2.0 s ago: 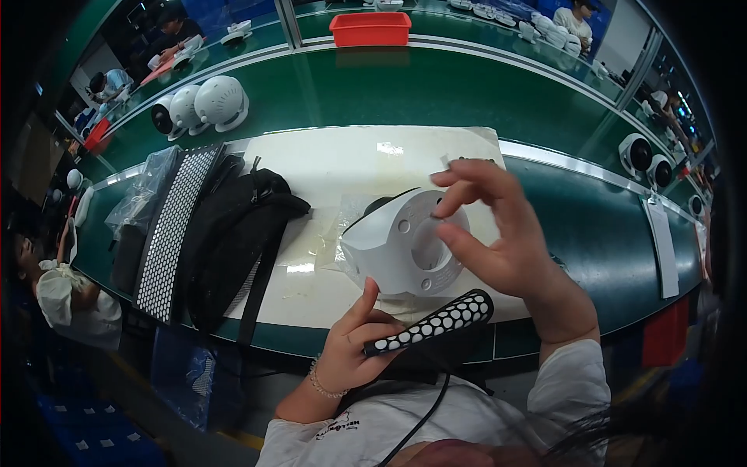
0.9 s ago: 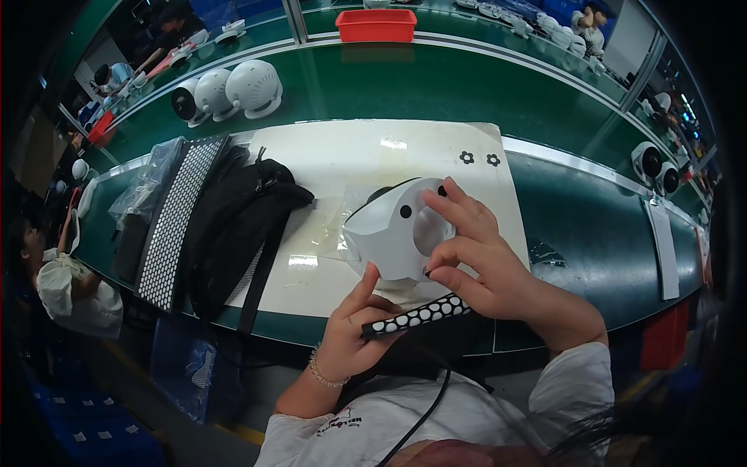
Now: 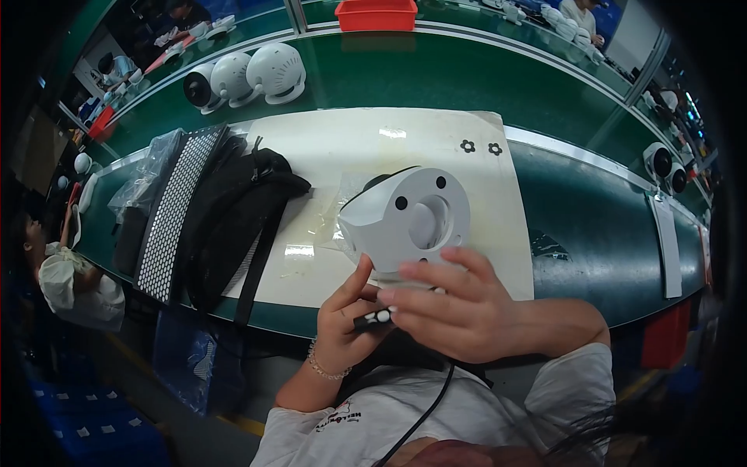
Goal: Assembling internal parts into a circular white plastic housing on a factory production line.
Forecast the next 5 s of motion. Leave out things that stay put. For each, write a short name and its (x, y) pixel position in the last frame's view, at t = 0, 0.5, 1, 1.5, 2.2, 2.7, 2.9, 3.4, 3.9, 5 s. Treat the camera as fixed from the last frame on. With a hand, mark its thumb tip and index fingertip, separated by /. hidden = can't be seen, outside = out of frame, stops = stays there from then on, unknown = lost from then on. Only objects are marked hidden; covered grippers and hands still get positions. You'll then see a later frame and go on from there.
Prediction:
black sheet of adhesive pads: (376, 320) (422, 310) (424, 308) (423, 308) (421, 311) (416, 315) (417, 316) (420, 323) (419, 311) (408, 314)
small white round fan: (404, 222) (408, 223) (415, 222) (418, 223) (488, 171) (558, 98) (567, 101) stops
small white round fan: (277, 72) (277, 72) (277, 72) (277, 72) (277, 72) (277, 72) (277, 72) (390, 54) (404, 128) (399, 221)
left hand: (397, 317)/(387, 306) (393, 320)/(383, 315) (395, 320)/(383, 315) (395, 320)/(382, 317) (395, 325)/(383, 319) (389, 331)/(379, 323) (389, 331)/(383, 320) (391, 334)/(381, 328) (389, 329)/(386, 301) (382, 311)/(373, 304)
right hand: (416, 325)/(411, 321) (469, 248)/(465, 244) (490, 248)/(473, 242) (455, 241)/(441, 218) (497, 188)/(480, 166) (538, 128)/(538, 124) (513, 126)/(509, 118) (373, 105)/(383, 85) (428, 105)/(437, 104) (456, 297)/(460, 279)

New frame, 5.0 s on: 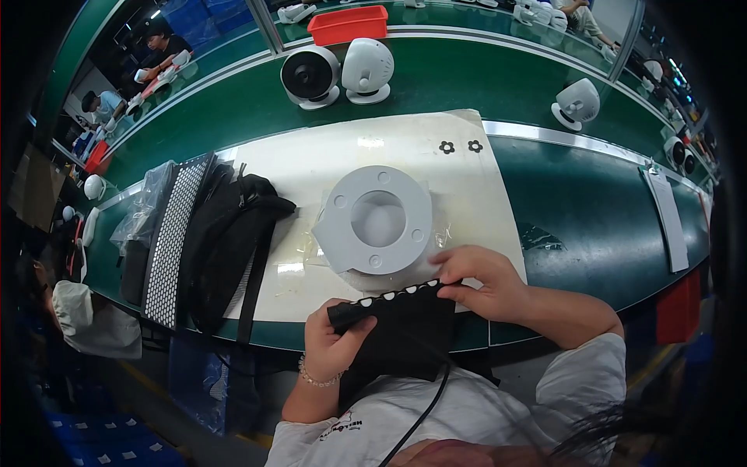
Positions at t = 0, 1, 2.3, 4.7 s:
small white round fan: (373, 224) (373, 224) (346, 239) (366, 231)
right hand: (444, 295)/(445, 275) (423, 203)/(407, 160) (362, 219)/(325, 187) (425, 238)/(415, 211)

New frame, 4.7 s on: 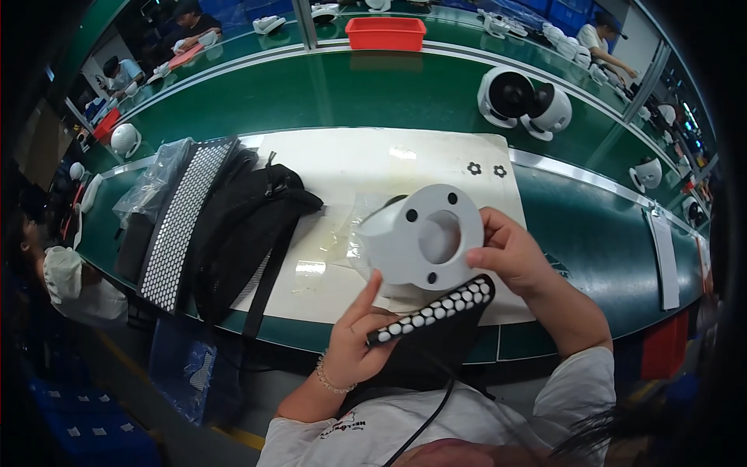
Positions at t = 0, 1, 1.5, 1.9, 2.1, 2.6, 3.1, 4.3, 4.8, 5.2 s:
black sheet of adhesive pads: (432, 320) (424, 320) (423, 311) (426, 312) (426, 313) (411, 307) (410, 314) (416, 319) (427, 314) (431, 317)
small white round fan: (420, 238) (484, 85) stops
small white round fan: (549, 111) (549, 111) (580, 121) (513, 145) (428, 215) (412, 232) (412, 232) (412, 232) (415, 234) (418, 236)
left hand: (395, 330)/(394, 321) (388, 333)/(393, 315) (390, 327)/(395, 307) (396, 323)/(401, 308) (393, 322)/(396, 309) (387, 311)/(377, 294) (384, 316)/(373, 309) (401, 322)/(392, 319) (403, 321)/(393, 309) (402, 325)/(395, 312)
right hand: (469, 253)/(457, 225) (535, 144)/(539, 139) (560, 149)/(566, 145) (545, 132)/(545, 115) (450, 179)/(443, 148) (448, 308)/(456, 274) (458, 291)/(459, 274) (456, 338)/(439, 342) (450, 196)/(449, 142) (465, 233)/(434, 202)

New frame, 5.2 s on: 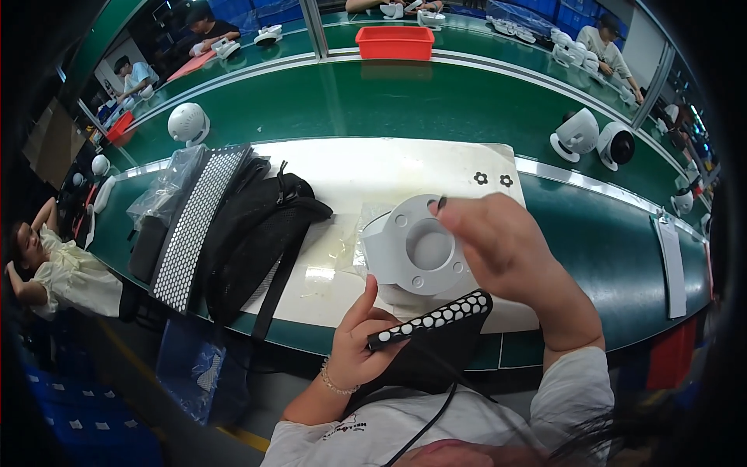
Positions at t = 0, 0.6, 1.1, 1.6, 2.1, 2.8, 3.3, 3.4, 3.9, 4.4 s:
black sheet of adhesive pads: (432, 329) (438, 332) (438, 331) (434, 330) (428, 329) (429, 328) (428, 326) (429, 325) (413, 329) (433, 322)
right hand: (467, 244)/(431, 213) (432, 237)/(426, 185) (442, 235)/(434, 193) (456, 267)/(440, 245) (450, 291)/(447, 284) (449, 289)/(448, 286) (455, 306)/(439, 280) (455, 315)/(437, 282) (449, 325)/(444, 311) (479, 276)/(480, 271)

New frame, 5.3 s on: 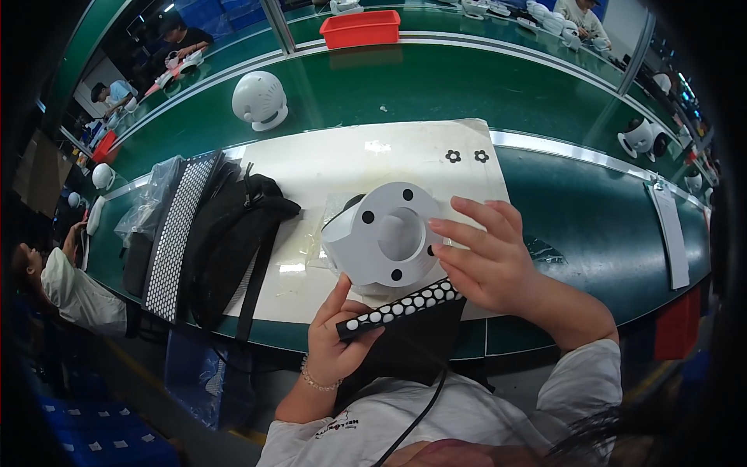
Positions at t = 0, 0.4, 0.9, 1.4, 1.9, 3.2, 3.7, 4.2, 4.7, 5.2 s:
black sheet of adhesive pads: (406, 318) (401, 321) (404, 327) (374, 295) (367, 306) (402, 315) (402, 317) (401, 314) (398, 309) (391, 308)
small white round fan: (383, 238) (397, 230) (539, 99) (598, 113) stops
small white round fan: (259, 100) (259, 100) (259, 100) (259, 100) (259, 100) (259, 100) (380, 75) (389, 77) (351, 229) (364, 227)
left hand: (378, 329)/(367, 320) (376, 332)/(363, 327) (380, 338)/(372, 326) (358, 323)/(347, 298) (343, 325)/(342, 305) (372, 326)/(363, 305) (375, 334)/(373, 309) (375, 329)/(373, 306) (371, 320)/(365, 302) (366, 315)/(362, 302)
right hand: (452, 261)/(450, 252) (441, 227)/(434, 214) (520, 127)/(519, 126) (406, 395)/(362, 383) (388, 428)/(352, 421) (339, 251)/(318, 244) (363, 121)/(379, 107) (369, 113)/(383, 93) (393, 186)/(396, 185) (411, 190)/(407, 185)

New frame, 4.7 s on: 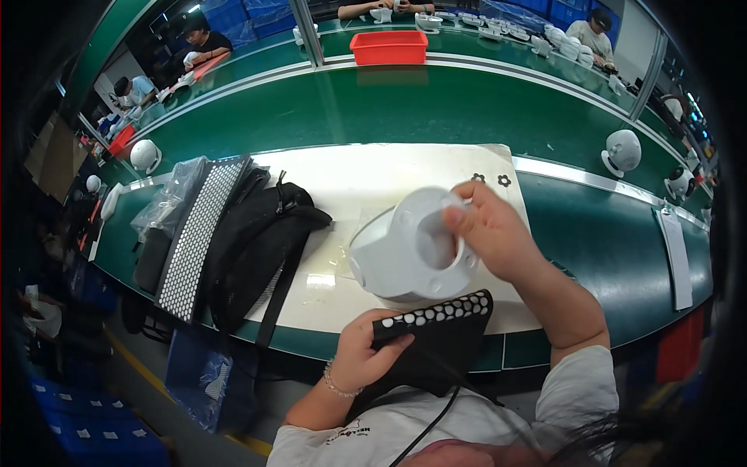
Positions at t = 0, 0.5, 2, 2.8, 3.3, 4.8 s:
black sheet of adhesive pads: (434, 327) (428, 326) (407, 333) (431, 331) stops
right hand: (449, 205)/(445, 204) (463, 210)/(452, 206) (414, 360)/(398, 363) (455, 194)/(451, 138) (449, 217)/(427, 171) (444, 281)/(446, 278)

